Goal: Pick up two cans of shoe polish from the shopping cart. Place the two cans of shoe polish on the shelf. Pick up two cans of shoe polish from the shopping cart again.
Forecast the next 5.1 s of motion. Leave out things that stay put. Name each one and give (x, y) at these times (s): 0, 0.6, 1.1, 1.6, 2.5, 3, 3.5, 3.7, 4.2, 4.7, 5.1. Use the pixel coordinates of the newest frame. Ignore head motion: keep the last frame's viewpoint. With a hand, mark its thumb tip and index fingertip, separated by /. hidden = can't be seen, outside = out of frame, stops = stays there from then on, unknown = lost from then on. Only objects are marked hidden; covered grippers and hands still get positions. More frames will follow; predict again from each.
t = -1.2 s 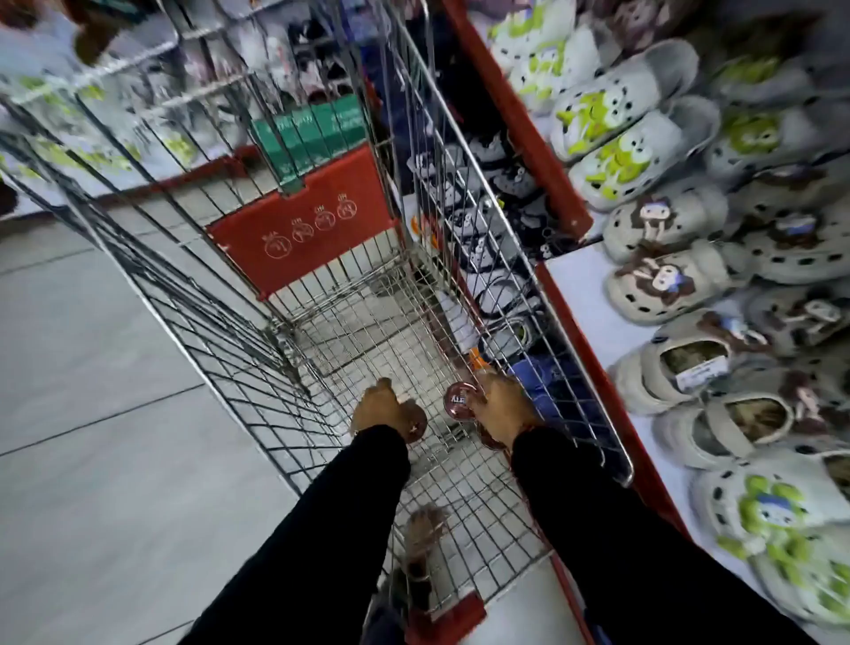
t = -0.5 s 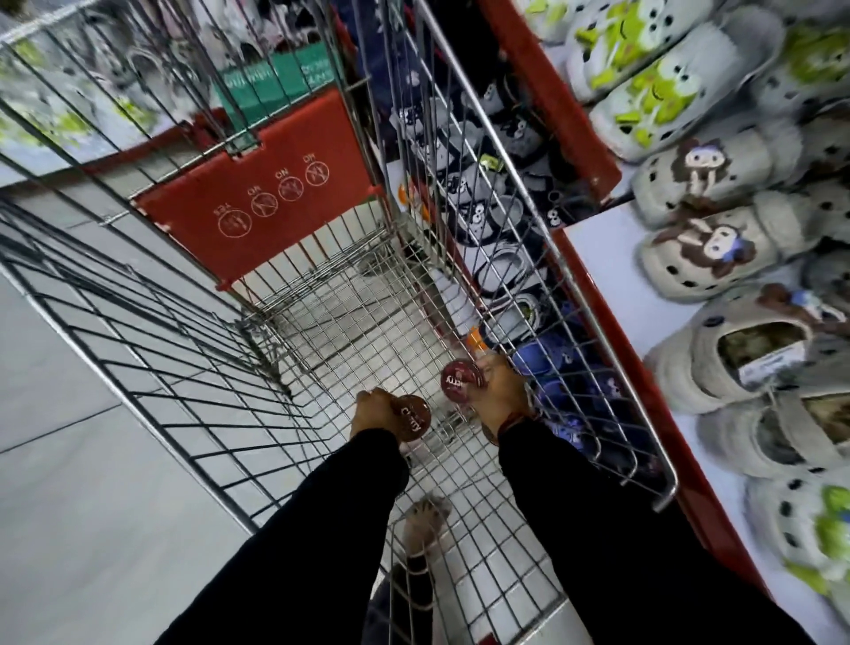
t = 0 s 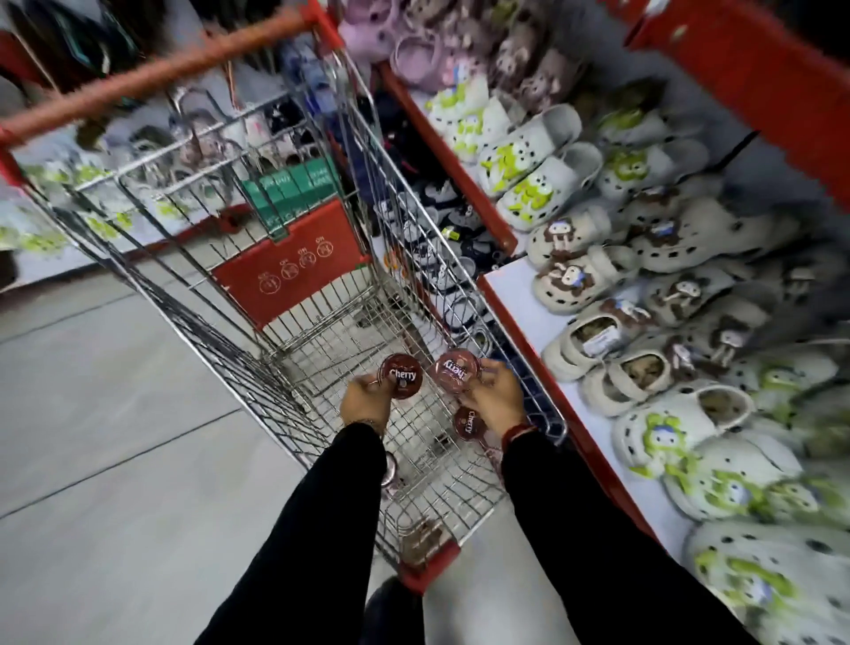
round maroon Cherry shoe polish can: (400, 376) (701, 346) outside outside outside outside stops
round maroon Cherry shoe polish can: (456, 370) outside hidden hidden hidden hidden hidden hidden hidden hidden hidden
round maroon Cherry shoe polish can: (388, 469) (388, 469) (388, 469) (388, 469) (388, 469) (388, 469) (388, 469) (388, 469) (395, 463) (393, 460) (399, 415)
round maroon Cherry shoe polish can: (469, 423) (469, 423) (469, 423) (469, 423) (469, 423) (469, 423) (469, 423) (469, 423) (461, 420) (459, 422) (458, 398)
left hand: (393, 375)/(379, 381) (662, 343)/(646, 334) outside outside unknown
right hand: (468, 386)/(476, 364) outside unknown

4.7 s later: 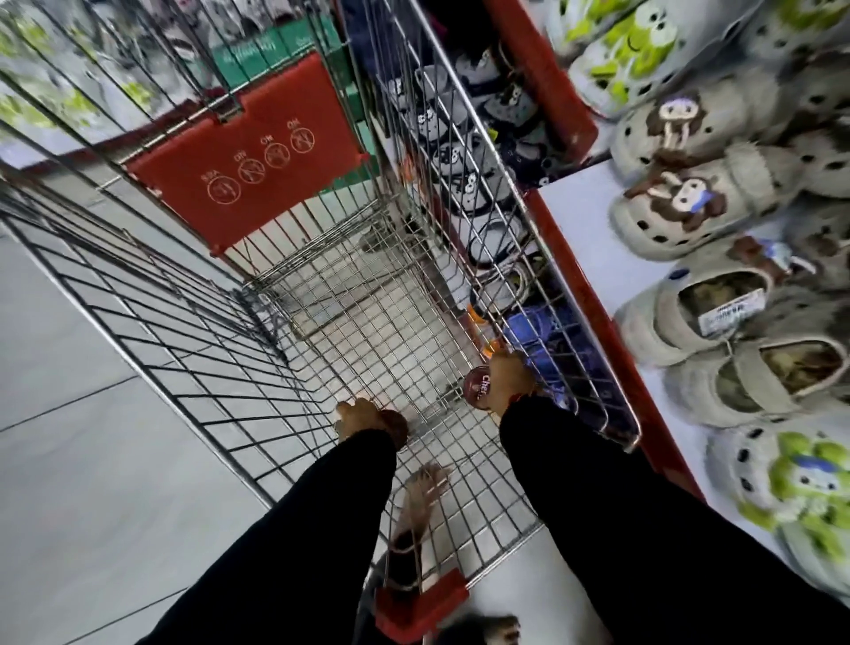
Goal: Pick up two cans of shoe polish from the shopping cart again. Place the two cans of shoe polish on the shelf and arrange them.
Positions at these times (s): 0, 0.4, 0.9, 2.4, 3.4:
round maroon Cherry shoe polish can: (392, 428) (398, 383) (584, 338) hidden hidden
round maroon Cherry shoe polish can: (478, 387) (481, 364) (830, 337) hidden hidden
left hand: (394, 419)/(370, 417) (388, 388)/(384, 397) (526, 343)/(474, 310) unknown
right hand: (485, 361)/(492, 357) (497, 372)/(503, 351) outside unknown

